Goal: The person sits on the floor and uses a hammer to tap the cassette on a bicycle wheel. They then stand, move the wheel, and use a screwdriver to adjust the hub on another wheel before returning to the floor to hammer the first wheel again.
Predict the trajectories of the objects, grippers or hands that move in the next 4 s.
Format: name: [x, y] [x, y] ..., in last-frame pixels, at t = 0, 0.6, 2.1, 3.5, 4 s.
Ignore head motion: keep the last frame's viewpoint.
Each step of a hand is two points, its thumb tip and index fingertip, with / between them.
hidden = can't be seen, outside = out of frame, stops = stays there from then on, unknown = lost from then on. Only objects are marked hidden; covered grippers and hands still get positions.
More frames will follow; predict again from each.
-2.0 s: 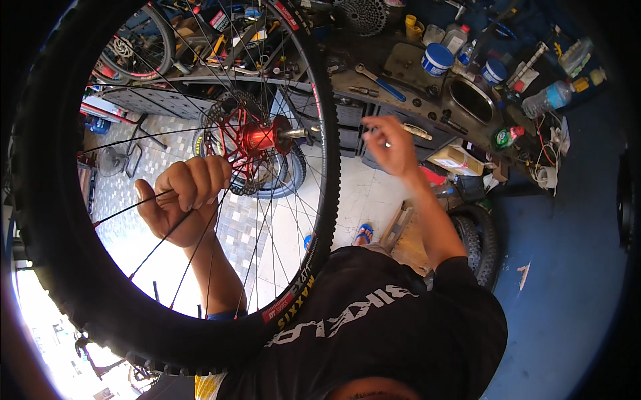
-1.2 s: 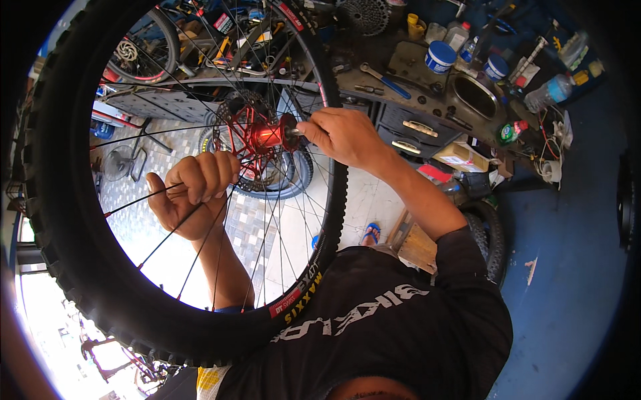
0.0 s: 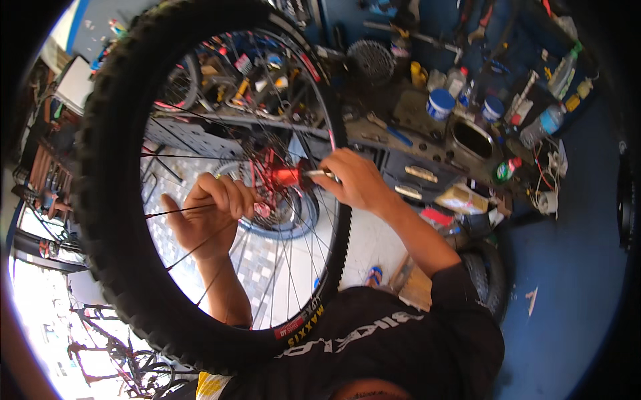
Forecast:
knobby Maxxis wheel with red hub: [270, 177] [241, 199] [185, 283] [160, 239] [161, 243]
silver metal hub axle: [317, 174] [294, 190] hidden hidden hidden
left hand: [151, 201]/[209, 200] [65, 305]/[109, 191] [121, 278]/[139, 262] [150, 231]/[156, 222] [154, 235]/[161, 226]
right hand: [318, 178]/[329, 173] [297, 189]/[312, 201] [249, 226]/[252, 221] [220, 196]/[229, 191] [225, 203]/[235, 198]

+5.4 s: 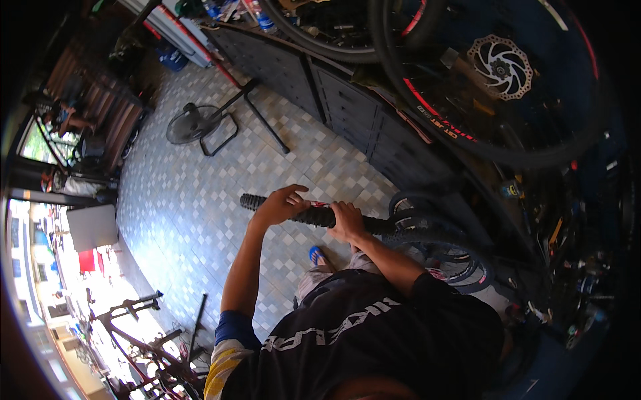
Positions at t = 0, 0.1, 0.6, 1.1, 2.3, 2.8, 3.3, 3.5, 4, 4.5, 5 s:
knobby Maxxis wheel with red hub: [320, 215] [321, 200] [351, 174] [360, 215] [382, 217] stops
black wheel with red rim decals and disc rotor: [330, 20] [330, 20] [330, 20] [330, 20] outside outside [165, 64] [175, 107] [215, 162] [227, 164] [227, 159]
black wheel with red rim decals and disc rotor: [499, 68] [499, 68] [499, 68] [499, 68] [496, 61] [477, 43] [320, 60] [272, 70] [263, 104] [255, 97] [261, 85]
left hand: [307, 208]/[305, 195] [298, 187]/[298, 175] [253, 125]/[260, 116] [270, 62]/[279, 53] unknown
right hand: [331, 227]/[331, 208] [331, 214]/[336, 196] [339, 177]/[356, 162] [364, 223]/[386, 219] unknown

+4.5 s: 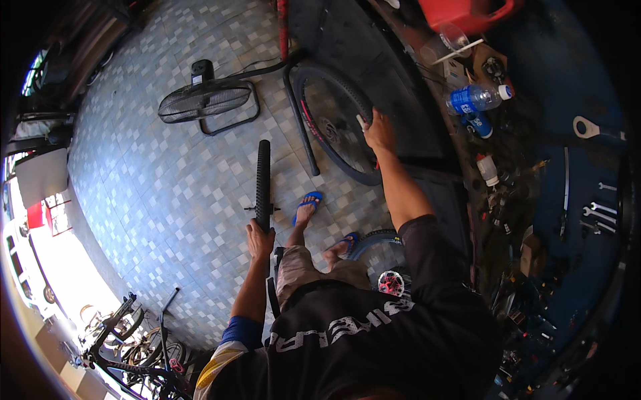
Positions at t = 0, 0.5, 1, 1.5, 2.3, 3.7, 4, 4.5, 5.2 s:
black wheel with red rim decals and disc rotor: [262, 205] [264, 199] [308, 171] [351, 189] [362, 168] stops
black wheel with red rim decals and disc rotor: [335, 127] [375, 132] stops
hammer with dark handle: hidden hidden hidden hidden hidden [299, 345] [277, 353] [308, 362] [263, 388]
small white bottle: [488, 170] [488, 170] [488, 170] [488, 170] [488, 170] [498, 175] [489, 179] [497, 229] hidden
left hand: [272, 231]/[256, 223] [275, 206]/[260, 195] [320, 160]/[300, 157] [360, 165]/[345, 167] [335, 193]/[336, 192] [485, 165]/[496, 155] [488, 167]/[494, 142] [417, 307]/[433, 302] [418, 300]/[431, 300]
right hand: [362, 125]/[372, 112] [365, 196]/[369, 187] [391, 274]/[391, 272] [420, 287]/[424, 282] [496, 242]/[502, 232] [294, 344]/[291, 348] [274, 349]/[268, 353] [307, 360]/[304, 362] [267, 381]/[261, 381]

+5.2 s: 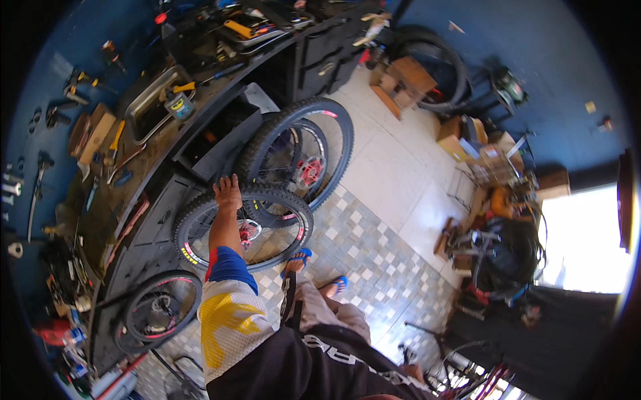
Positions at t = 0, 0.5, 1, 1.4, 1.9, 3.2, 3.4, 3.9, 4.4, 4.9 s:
knobby Maxxis wheel with red hub: [245, 230] [265, 263] [336, 242] [378, 173] [376, 144] [405, 139] [422, 156] [421, 152] [416, 166] [413, 168]
hammer with dark handle: [410, 362] [436, 347] [451, 270] [481, 245] [491, 183] [400, 70] [399, 79] [407, 107] [414, 127] [383, 78]
silver metal hub axle: hidden hidden hidden hidden hidden hidden hidden [423, 134] [409, 148] [403, 151]
left hand: [236, 202]/[234, 176] [268, 270]/[262, 244] [346, 246]/[334, 220] [384, 179]/[365, 160] [392, 141]/[370, 134] [448, 132]/[443, 143] [446, 145]/[448, 162] [441, 148]/[448, 163] [443, 180]/[434, 179] [414, 175]/[410, 168]
right hand: [397, 360]/[399, 363] [425, 353]/[424, 348] [449, 277]/[451, 278] [479, 249]/[480, 252] [493, 186]/[494, 186] [406, 73]/[396, 71] [404, 81]/[396, 81] [408, 110]/[410, 108] [413, 130]/[415, 128] [374, 75]/[375, 79]

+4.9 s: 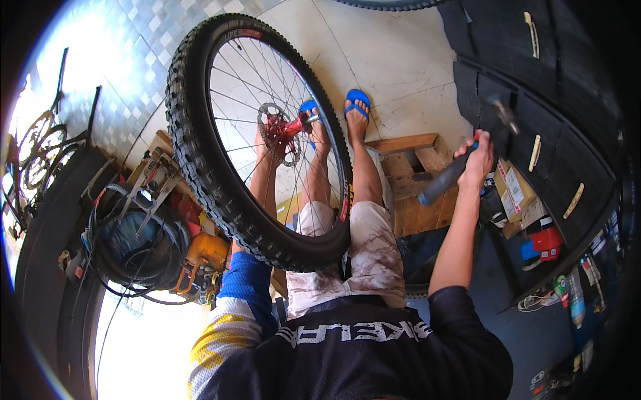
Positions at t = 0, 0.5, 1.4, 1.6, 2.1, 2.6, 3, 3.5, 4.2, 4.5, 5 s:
knobby Maxxis wheel with red hub: [280, 132] [289, 127] [331, 120] [334, 113] [336, 112] [331, 110] [335, 109] [282, 136] [302, 133] [369, 104] [367, 101]
hammer with dark handle: [473, 148] [396, 129] [365, 108] [357, 103] [361, 102] [377, 104] [414, 137] [421, 183] [436, 205] [437, 202] [452, 206]
silver metal hub axle: [312, 118] [308, 121] [299, 128] [305, 122] [271, 137] hidden hidden hidden hidden hidden hidden
left hand: [259, 120]/[275, 117] [272, 120]/[283, 115] [297, 135]/[295, 125] [307, 128]/[302, 117] [272, 136]/[272, 129] [318, 141]/[312, 118] [217, 94]/[214, 69] [257, 199]/[269, 192] [245, 140]/[199, 112] [292, 108]/[251, 96] [276, 126]/[244, 130]
right hand: [487, 132]/[477, 131] [389, 126]/[389, 134] [335, 112]/[340, 107] [346, 111]/[347, 105] [349, 107]/[351, 100] [363, 105]/[369, 104] [402, 136]/[404, 135] [413, 179]/[414, 177] [430, 199]/[430, 199] [432, 196]/[431, 197] [449, 200]/[447, 200]

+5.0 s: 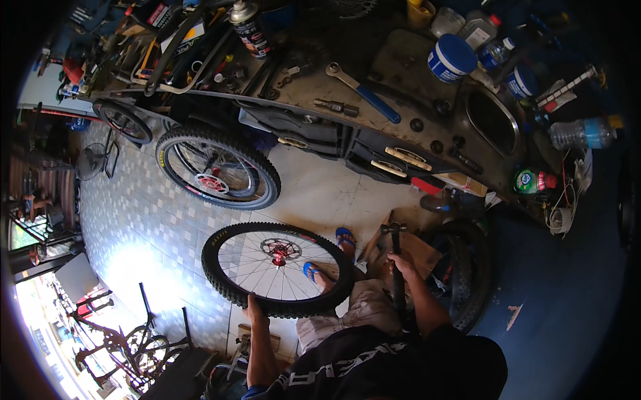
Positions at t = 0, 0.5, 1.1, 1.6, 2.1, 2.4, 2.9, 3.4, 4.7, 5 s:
knobby Maxxis wheel with red hub: [278, 260] [296, 255] [297, 262] [288, 273] [254, 280] [232, 284] [264, 290] [285, 286] [291, 285] [292, 286]
hammer with dark handle: [397, 254] [398, 261] [396, 257] [394, 237] [326, 247] [306, 274] [322, 269] [313, 282] [339, 245] [308, 283]
left hand: [251, 292]/[251, 299] [291, 172]/[285, 165] [347, 268]/[338, 240] [319, 290]/[307, 269] [253, 326]/[230, 319] [225, 292]/[228, 293] [245, 304]/[250, 304] [253, 314]/[269, 312] [285, 288]/[289, 284] [283, 290]/[291, 286]
right hand: [388, 254]/[389, 255] [390, 260]/[391, 260] [389, 258]/[390, 261] [388, 236]/[392, 242] [324, 253]/[328, 253] [302, 278]/[304, 274] [316, 270]/[320, 269] [308, 283]/[314, 279] [331, 248]/[338, 249] [307, 289]/[311, 284]

